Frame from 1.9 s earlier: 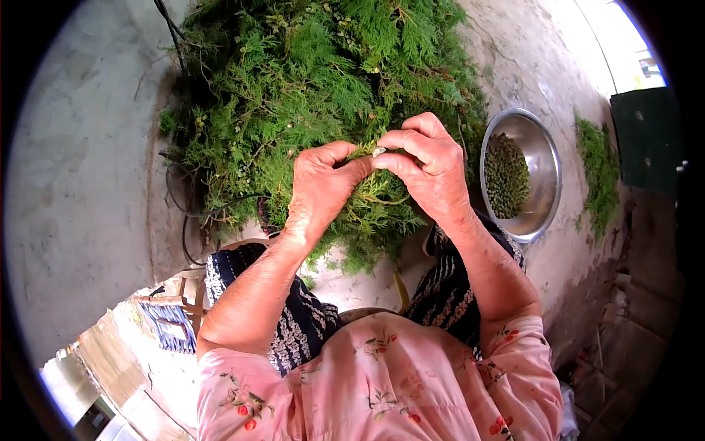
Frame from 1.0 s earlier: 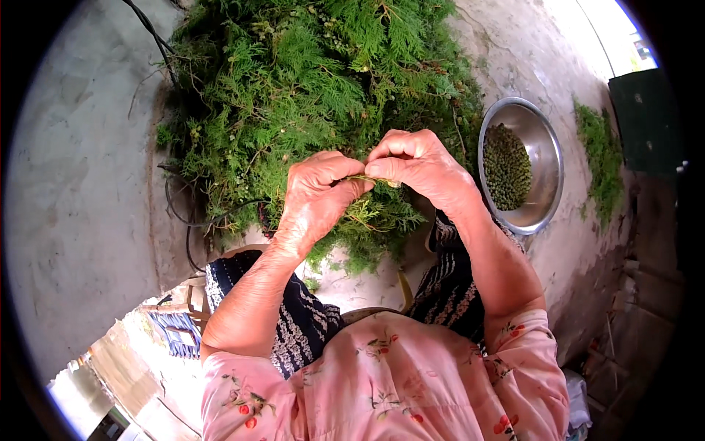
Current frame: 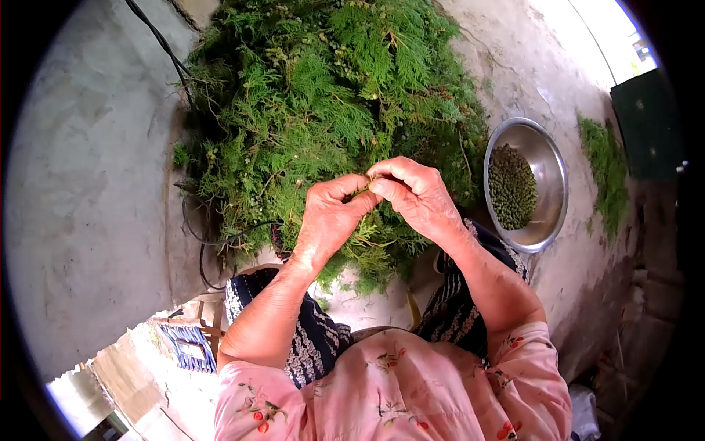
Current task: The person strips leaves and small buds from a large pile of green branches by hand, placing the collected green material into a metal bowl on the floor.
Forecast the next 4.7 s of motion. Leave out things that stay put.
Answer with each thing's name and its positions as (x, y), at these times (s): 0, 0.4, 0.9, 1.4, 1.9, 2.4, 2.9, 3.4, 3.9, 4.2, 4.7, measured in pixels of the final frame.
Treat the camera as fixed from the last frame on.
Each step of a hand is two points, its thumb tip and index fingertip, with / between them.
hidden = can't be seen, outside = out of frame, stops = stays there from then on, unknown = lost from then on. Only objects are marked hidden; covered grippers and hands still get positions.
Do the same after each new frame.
large green cypress sprig: (371, 218) (370, 219) (333, 174) (327, 173) (398, 123) (383, 161) (648, 188) hidden hidden hidden hidden
left hand: (377, 194)/(374, 195) (347, 165)/(349, 167) (283, 149)/(293, 144) (266, 145)/(284, 138) (329, 152)/(325, 142) (350, 174)/(352, 167) (328, 162)/(333, 155) (302, 158)/(310, 151) (235, 160)/(245, 150) (211, 174)/(219, 166) (196, 179)/(209, 165)
right hand: (379, 177)/(376, 174) (411, 149)/(400, 157) (393, 173)/(386, 170) (364, 214)/(364, 209) (420, 141)/(413, 151) (398, 191)/(399, 196) (584, 190)/(582, 190) (551, 188)/(551, 185) (347, 253)/(348, 259) (348, 246)/(346, 250) (394, 271)/(393, 274)

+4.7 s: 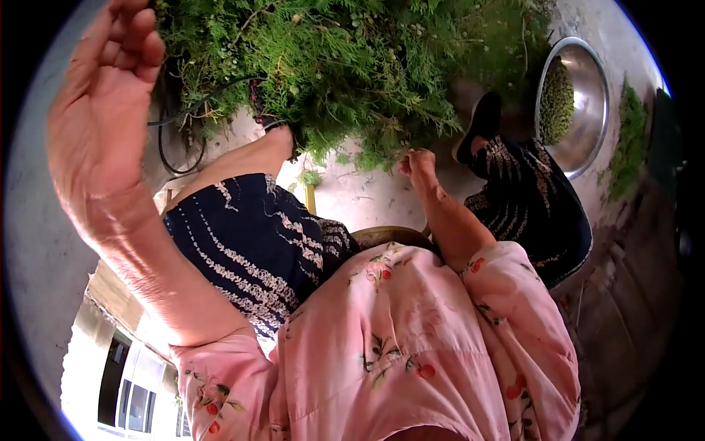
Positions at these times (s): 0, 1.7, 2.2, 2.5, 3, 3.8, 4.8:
left hand: (90, 44)/(118, 10) outside (133, 16)/outside (112, 26)/outside (115, 19)/outside (120, 11)/outside (119, 20)/outside
right hand: (403, 149)/(401, 153) (472, 155)/(470, 155) (465, 125)/(461, 127) (405, 146)/(406, 147) (404, 155)/(408, 149) (397, 149)/(402, 150) (394, 130)/(398, 130)

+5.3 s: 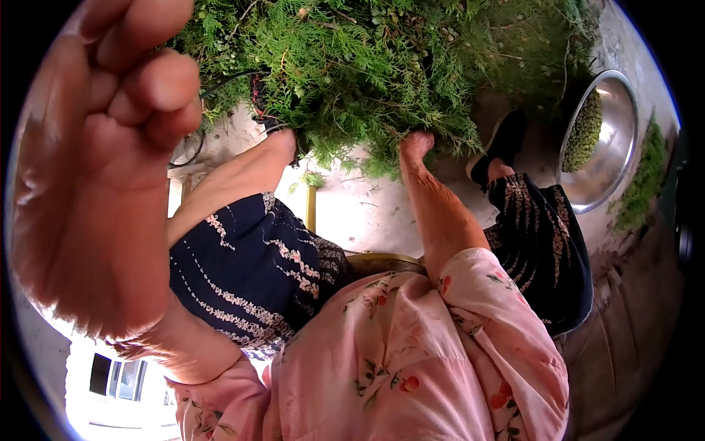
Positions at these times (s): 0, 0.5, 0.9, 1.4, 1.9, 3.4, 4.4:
small cypress sprig with buds: hidden (419, 155) (467, 147) (399, 247) (414, 260) (418, 238) (414, 222)
handful of green buds: hidden hidden hidden hidden hidden (472, 269) (511, 263)
right hand: (408, 131)/(412, 128) (427, 152)/(428, 150) (484, 166)/(486, 159) (440, 270)/(459, 264) (435, 280)/(453, 273) (483, 277)/(513, 239) (497, 268)/(541, 217)

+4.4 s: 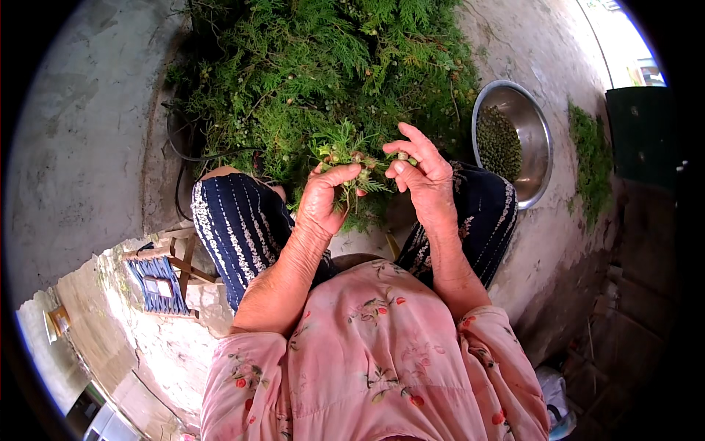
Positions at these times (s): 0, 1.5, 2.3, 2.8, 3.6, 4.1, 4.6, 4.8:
small cypress sprig with buds: (349, 158) (345, 160) (352, 159) (352, 160) (358, 163) (360, 157) (377, 152) (371, 157)
handful of green buds: (405, 159) (396, 172) (396, 180) (397, 185) hidden hidden (400, 177) (406, 169)
left hand: (355, 167)/(357, 156) (357, 165)/(352, 155) (367, 176)/(361, 156) (358, 163)/(352, 150) (345, 149)/(354, 153) (367, 169)/(362, 158) (371, 174)/(374, 160) (370, 171)/(376, 165)
right hand: (397, 161)/(402, 128) (401, 155)/(392, 154) (380, 171)/(372, 165) (394, 163)/(388, 160) (383, 163)/(376, 161) (374, 166)/(367, 163) (396, 153)/(388, 150) (410, 147)/(401, 142)

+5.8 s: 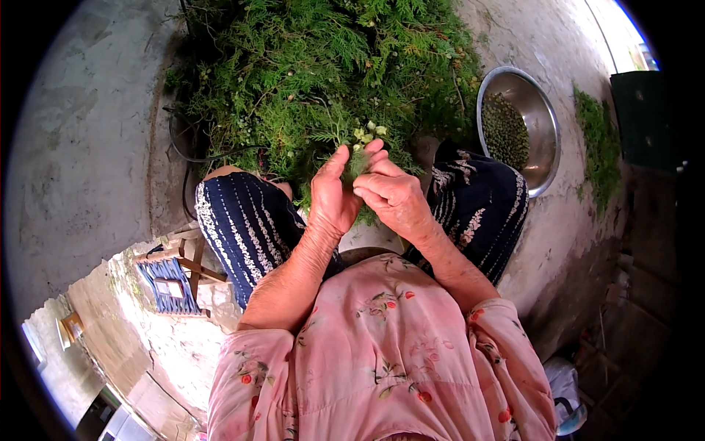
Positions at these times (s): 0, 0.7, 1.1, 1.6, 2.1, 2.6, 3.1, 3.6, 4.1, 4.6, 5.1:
small cypress sprig with buds: (355, 149) (364, 148) (366, 162) (375, 154) (380, 160) (380, 162) (369, 152) (373, 157) (368, 162) (362, 159) (362, 157)
handful of green buds: hidden hidden hidden (408, 165) (412, 163) (417, 162) (422, 161) (400, 179) (400, 176) stops
left hand: (342, 145)/(371, 144) (365, 154)/(368, 155) (365, 161)/(364, 160) (372, 164)/(373, 162) (383, 177)/(377, 186) (382, 176)/(381, 184) (365, 157)/(377, 158) (371, 164)/(382, 169) (366, 169)/(369, 163) (364, 163)/(367, 166) (364, 164)/(366, 169)
right hand: (363, 186)/(363, 180) (383, 164)/(377, 148) (381, 164)/(376, 156) (414, 145)/(402, 143) (386, 164)/(374, 156) (385, 166)/(386, 163) (429, 142)/(420, 139) (398, 150)/(390, 146) (388, 159)/(389, 158) (387, 165)/(384, 158) (402, 147)/(395, 145)

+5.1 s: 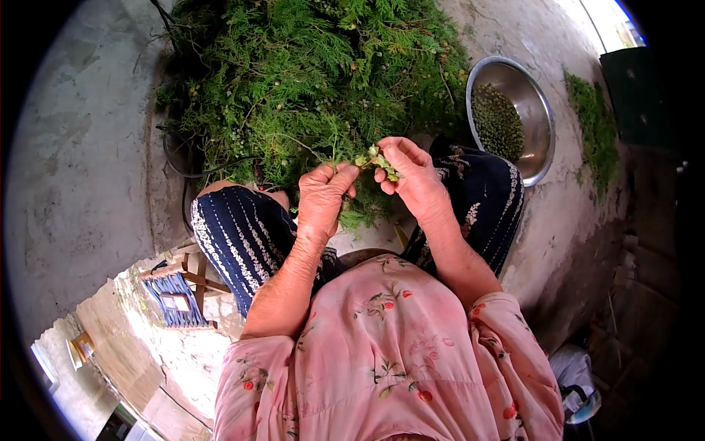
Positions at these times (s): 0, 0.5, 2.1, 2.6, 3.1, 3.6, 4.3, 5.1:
small cypress sprig with buds: (350, 161) (345, 162) (351, 154) (351, 153) (407, 165) hidden hidden hidden
left hand: (353, 168)/(356, 172) (355, 173)/(355, 179) (354, 159)/(361, 158) (357, 163)/(367, 163) (382, 184)/(376, 172) (250, 88)/(261, 87) (177, 83)/(186, 78) (173, 75)/(181, 74)
right hand: (389, 147)/(382, 146) (396, 138)/(394, 135) (535, 134)/(530, 124) (359, 186)/(366, 157) (451, 171)/(447, 166) (495, 118)/(488, 119) (301, 180)/(297, 174) (313, 160)/(311, 155)

